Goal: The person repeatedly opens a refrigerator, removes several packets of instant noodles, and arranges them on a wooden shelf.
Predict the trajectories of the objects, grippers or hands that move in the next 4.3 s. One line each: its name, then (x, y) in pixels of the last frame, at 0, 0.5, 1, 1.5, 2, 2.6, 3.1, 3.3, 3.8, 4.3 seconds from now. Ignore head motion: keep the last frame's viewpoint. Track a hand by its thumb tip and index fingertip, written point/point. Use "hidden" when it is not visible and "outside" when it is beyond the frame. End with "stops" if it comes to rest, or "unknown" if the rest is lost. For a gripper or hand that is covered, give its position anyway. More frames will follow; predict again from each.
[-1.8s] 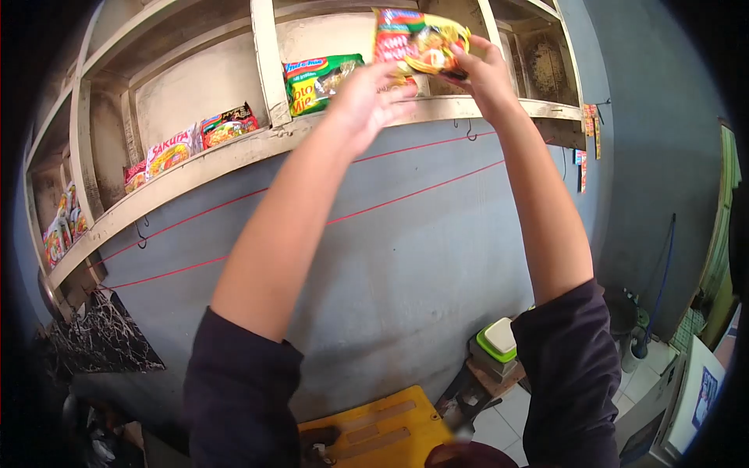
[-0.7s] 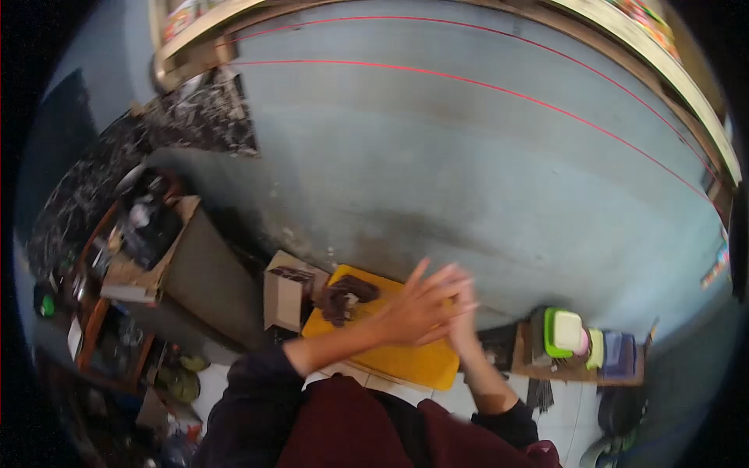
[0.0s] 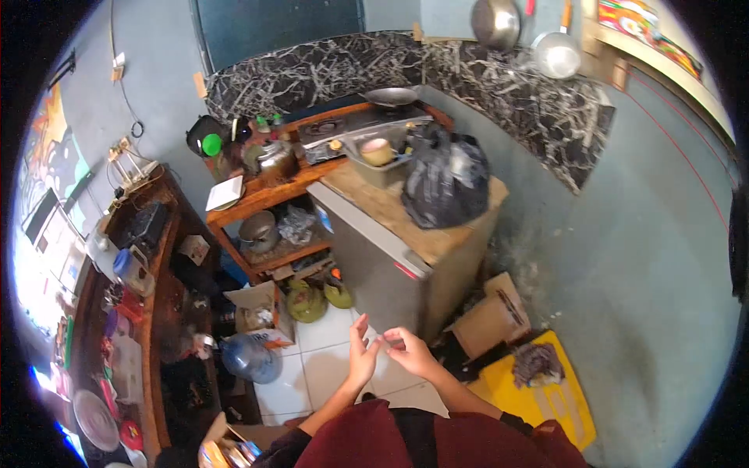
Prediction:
gray refrigerator door: (372, 275) (372, 275) (393, 286) (371, 284) (367, 339) (380, 372) (389, 343) stops
green Indomie noodle packet: hidden hidden hidden hidden (397, 246) (397, 246) (397, 246) (399, 245) (393, 253) (371, 266)
green Indomie noodle packet: hidden hidden hidden hidden (408, 253) (408, 253) (408, 253) (408, 253) (406, 258) (383, 277)
left hand: (380, 337)/(362, 316) (304, 222)/(297, 210) (320, 192)/(325, 186) (295, 217)/(303, 209) (251, 309)/(274, 309) (327, 277)/(340, 275) (397, 251)/(398, 242) (396, 248)/(396, 240) (392, 247)/(391, 244) (372, 263)/(375, 262)
right hand: (385, 348)/(386, 331) (326, 231)/(323, 222) (320, 195)/(323, 189) (297, 212)/(300, 206) (266, 316)/(279, 321) (322, 340)/(325, 344) (391, 278)/(393, 279) (407, 263)/(410, 263) (414, 267)/(417, 268) (391, 279)/(388, 292)

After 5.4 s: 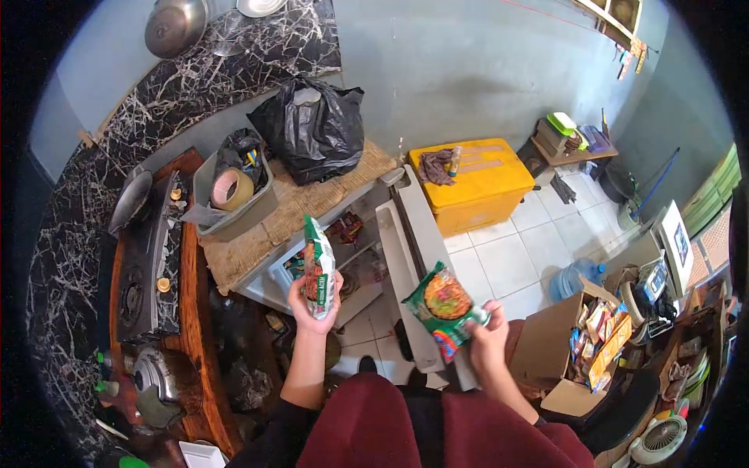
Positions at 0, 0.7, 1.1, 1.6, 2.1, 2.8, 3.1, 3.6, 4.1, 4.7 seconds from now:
gray refrigerator door: (419, 263) (377, 242) (311, 266) stops
green Indomie noodle packet: (317, 267) (257, 290) (367, 222) (515, 76) outside outside outside outside outside outside
green Indomie noodle packet: (446, 309) (295, 278) (409, 246) (531, 98) outside outside outside outside outside outside
left hand: (300, 275)/(322, 261) (233, 289)/(255, 274) (336, 217)/(361, 210) (482, 82)/(498, 82) (477, 6)/outside outside outside outside outside outside
right hand: (466, 324)/(485, 309) (322, 305)/(334, 272) (416, 241)/(413, 236) (544, 105)/(546, 105) (485, 7)/(492, 4) outside outside outside outside outside

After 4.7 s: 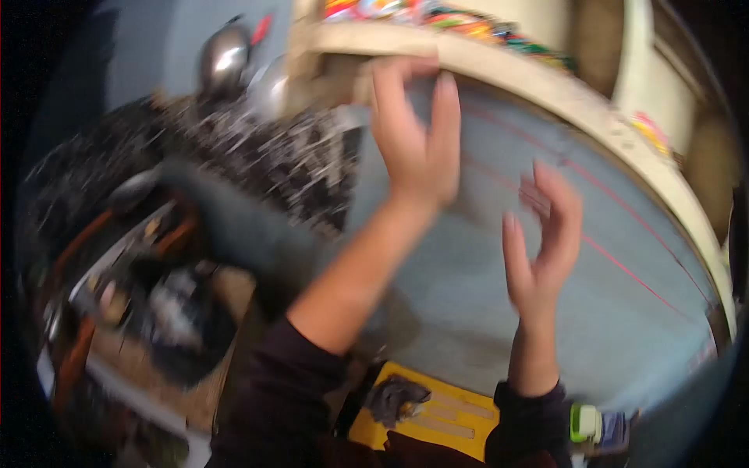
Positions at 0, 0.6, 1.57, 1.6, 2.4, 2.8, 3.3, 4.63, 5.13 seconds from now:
gray refrigerator door: (129, 427) (129, 427) (124, 411) (124, 410) outside outside outside stops
green Indomie Aceh noodle packet: hidden hidden hidden hidden hidden (190, 374) (190, 374) (195, 403) (133, 425)
green Indomie Aceh noodle packet: hidden hidden hidden hidden hidden (205, 380) (205, 380) (202, 413) outside
left hand: (449, 84)/(429, 63) (192, 467)/(182, 463) (101, 372)/(97, 360) (101, 373)/(97, 360) outside/(123, 467) outside (200, 402)/(201, 402) (180, 395)/(186, 397) (106, 402)/(119, 408)
right hand: (514, 212)/(536, 180) outside (101, 377)/(100, 363) (100, 376)/(100, 362) outside unknown

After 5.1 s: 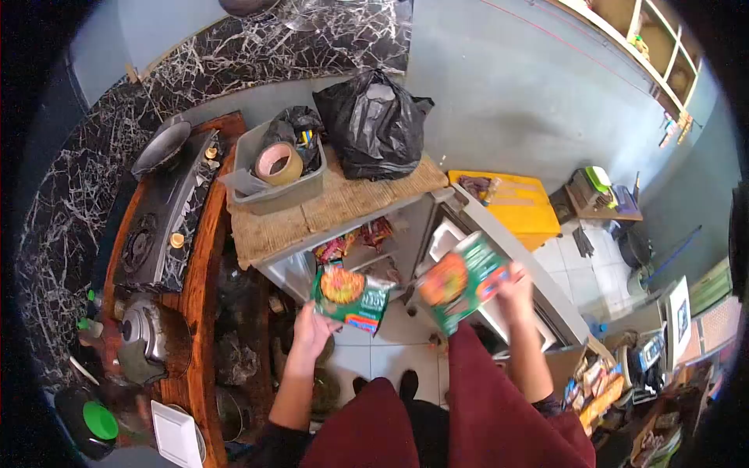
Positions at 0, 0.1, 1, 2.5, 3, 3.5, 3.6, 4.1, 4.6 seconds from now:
gray refrigerator door: (509, 278) (484, 286) (427, 268) (359, 253) stops
green Indomie Aceh noodle packet: (352, 297) (346, 293) (318, 285) (566, 127) (553, 85) outside outside outside outside
green Indomie Aceh noodle packet: (465, 281) (530, 270) (386, 338) (585, 140) (565, 79) outside outside outside outside
left hand: (312, 299)/(327, 293) (314, 287)/(331, 281) (296, 276)/(317, 268) (561, 134)/(557, 127) (534, 53)/(545, 61) outside outside outside outside
right hand: (490, 280)/(509, 281) (556, 266)/(555, 265) (421, 325)/(432, 319) (599, 126)/(594, 104) (571, 59)/(561, 64) outside outside outside outside

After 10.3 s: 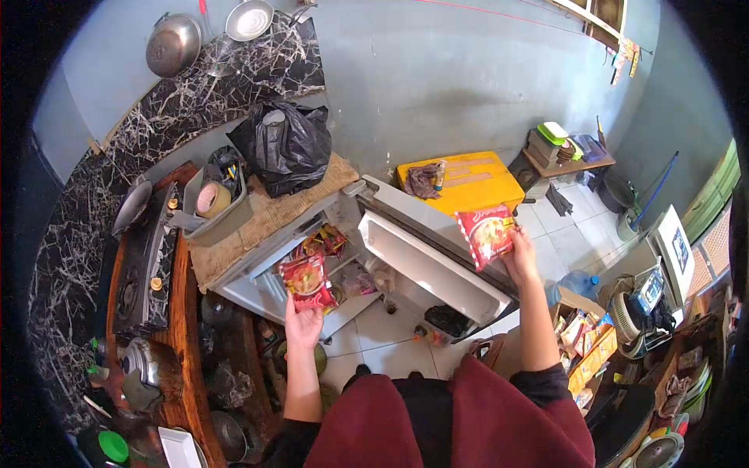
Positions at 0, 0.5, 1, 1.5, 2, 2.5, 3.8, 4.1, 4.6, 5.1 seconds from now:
gray refrigerator door: (433, 263) (392, 272) (359, 254) (299, 281) (299, 281) hidden hidden hidden hidden hidden
red Sakura noodle packet: (305, 283) (258, 289) (204, 306) (366, 200) (491, 100) (479, 7) outside stops
red Sakura noodle packet: (488, 235) (351, 318) (256, 285) (420, 170) (503, 102) (485, 18) outside stops
left hand: (287, 293)/(298, 284) (241, 298)/(255, 281) (194, 307)/(208, 293) (356, 207)/(356, 186) (479, 98)/(475, 95) (485, 13)/outside outside outside outside outside
right hand: (510, 227)/(505, 221) (393, 302)/(391, 303) (302, 268)/(297, 270) (452, 171)/(452, 158) (516, 98)/(514, 94) (502, 21)/(504, 1) outside outside outside outside

